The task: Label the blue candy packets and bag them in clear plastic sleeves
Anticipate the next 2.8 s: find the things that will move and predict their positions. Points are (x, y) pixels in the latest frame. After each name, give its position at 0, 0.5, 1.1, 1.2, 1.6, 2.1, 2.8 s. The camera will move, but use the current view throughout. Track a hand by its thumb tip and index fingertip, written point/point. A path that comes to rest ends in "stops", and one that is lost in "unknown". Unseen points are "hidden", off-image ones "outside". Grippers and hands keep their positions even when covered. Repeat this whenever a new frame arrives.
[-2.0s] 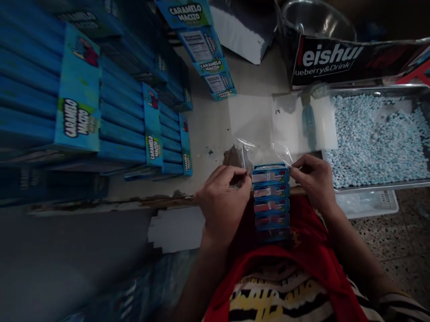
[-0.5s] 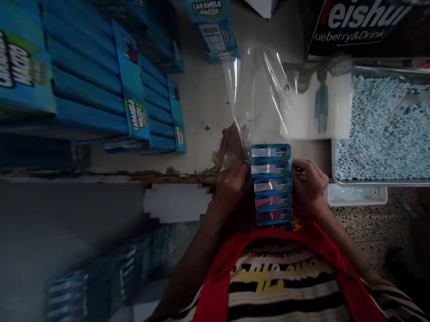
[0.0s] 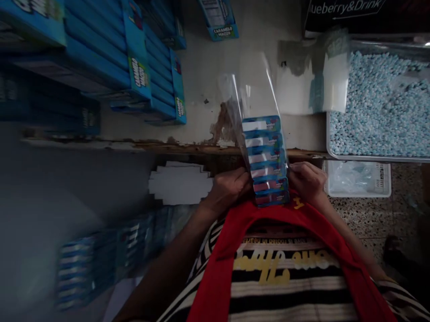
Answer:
tray of blue candy packets: (266, 161) (268, 157) (267, 130) (266, 128) (264, 112) (259, 111) (266, 119)
clear plastic sleeve: (257, 125) (266, 142) (267, 130) (265, 129) (263, 117) (259, 120) (263, 127)
left hand: (252, 179)/(246, 182) (255, 194)/(250, 177) (268, 173)/(255, 146) (267, 168)/(251, 141) (261, 159)/(230, 134) (240, 160)/(242, 154) (238, 55)/(246, 77)
right hand: (290, 168)/(287, 174) (286, 197)/(290, 174) (276, 173)/(281, 144) (274, 169)/(282, 142) (276, 159)/(288, 137) (282, 159)/(278, 157) (289, 75)/(279, 80)

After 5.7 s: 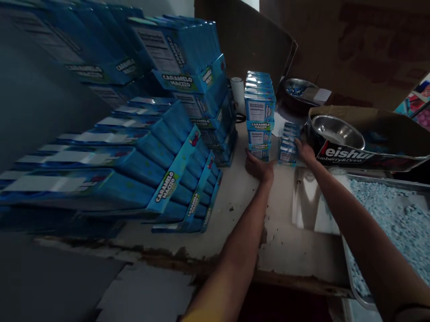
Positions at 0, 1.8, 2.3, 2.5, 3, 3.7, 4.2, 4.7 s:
tray of blue candy packets: (260, 100) (249, 107) (253, 227) (268, 277) (282, 319) stops
clear plastic sleeve: hidden (322, 202) (351, 182) (326, 168) (298, 214) (275, 209) (281, 200) (276, 195)
tray of blue candy packets: (259, 139) (251, 129) stops
left hand: (275, 157)/(252, 152) (259, 131)/(221, 84) (261, 256)/(185, 231) (271, 300)/(217, 275) outside/(272, 303) (257, 243)/(256, 230) (269, 231)/(272, 223) unknown
right hand: (293, 136)/(296, 141) (326, 206)/(331, 209) (368, 173)/(363, 171) (340, 179)/(335, 176) (280, 228)/(279, 229) (277, 220)/(277, 223) (282, 224)/(280, 224) (280, 224)/(277, 222)

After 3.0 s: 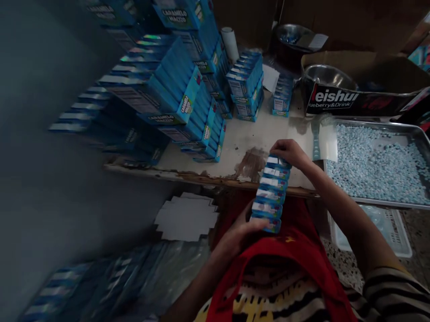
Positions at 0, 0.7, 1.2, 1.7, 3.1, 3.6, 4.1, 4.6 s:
tray of blue candy packets: (271, 194) (272, 195) (272, 195) (272, 195) (272, 195) (271, 199) (271, 202) (272, 203)
clear plastic sleeve: (286, 143) (269, 145) (274, 140) (269, 136) (274, 130) (272, 132) (277, 135) (279, 142)
left hand: (265, 221)/(266, 198) (253, 157)/(252, 151) (265, 161)/(267, 158) unknown
right hand: (271, 153)/(271, 155) (270, 153)/(271, 156) (275, 159)/(274, 160) (274, 158)/(271, 158) (290, 174)/(288, 176) (289, 179)/(284, 178) (293, 178)/(290, 179) (289, 192)/(286, 194)

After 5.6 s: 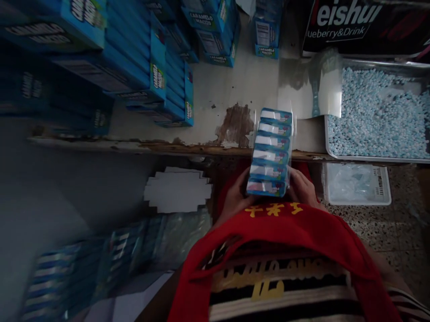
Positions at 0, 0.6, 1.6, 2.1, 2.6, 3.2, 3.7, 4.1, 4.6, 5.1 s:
tray of blue candy packets: (271, 153) (274, 143) (273, 143) outside outside stops
clear plastic sleeve: (271, 150) (274, 145) (273, 148) outside outside outside stops
tray of blue candy packets: (205, 13) (205, 13) (205, 13) (205, 13) (205, 13) outside outside outside (241, 137) (250, 154)
clear plastic sleeve: hidden hidden hidden hidden hidden (301, 89) (296, 97) (297, 97) (305, 84) (288, 93)
left hand: (262, 189)/(254, 169) (261, 175)/(259, 162) (258, 144)/(261, 131) outside outside (235, 3)/outside (220, 4)/outside (219, 34)/outside (259, 164)/(212, 146) unknown
right hand: (288, 187)/(285, 166) (286, 180)/(286, 161) (281, 144)/(288, 118) outside outside (313, 115)/(314, 113) (309, 125)/(304, 133) (305, 118)/(311, 115) (319, 80)/(322, 83) (280, 112)/(283, 111)

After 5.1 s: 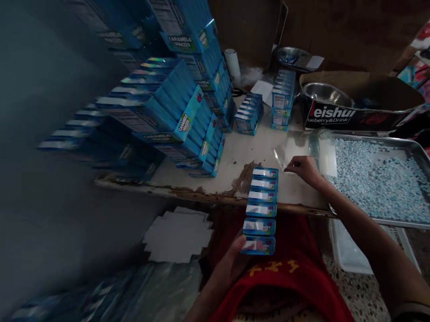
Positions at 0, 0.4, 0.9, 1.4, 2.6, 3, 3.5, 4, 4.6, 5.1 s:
tray of blue candy packets: (259, 207) (263, 218) (262, 219) (262, 219) (261, 212) (259, 210) (260, 214) (258, 215) stops
clear plastic sleeve: (293, 154) (279, 144) (265, 148) (265, 154) (263, 150) (260, 146) (261, 147) (263, 145) (255, 149) (254, 151)
right hand: (286, 168)/(288, 168) (275, 159)/(275, 164) (265, 163)/(266, 163) (282, 177)/(282, 180) (281, 184)/(279, 191) (277, 187)/(274, 193) (279, 186)/(275, 186) (277, 189)/(269, 184) (280, 190)/(278, 190) (278, 191)/(280, 193)

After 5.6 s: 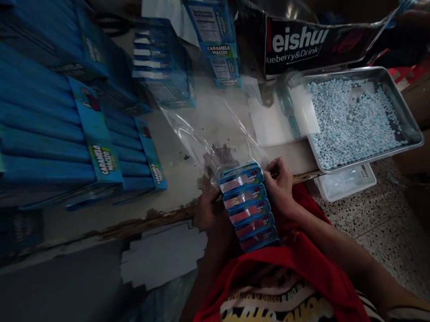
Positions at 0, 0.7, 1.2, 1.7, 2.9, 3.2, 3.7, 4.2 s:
tray of blue candy packets: (249, 207) (246, 208) (249, 206) (251, 209) (249, 209) (248, 210) (261, 206) (255, 197)
clear plastic sleeve: (212, 130) (210, 129) (219, 130) (222, 132) (223, 135) (219, 139) (254, 187) (249, 182)
right hand: (264, 172)/(269, 172) (264, 177)/(262, 177) (268, 179)/(268, 186) (266, 174)/(258, 171) (268, 197)/(266, 196) (273, 198)/(269, 200) (295, 222)/(295, 224) (279, 226)/(278, 191)

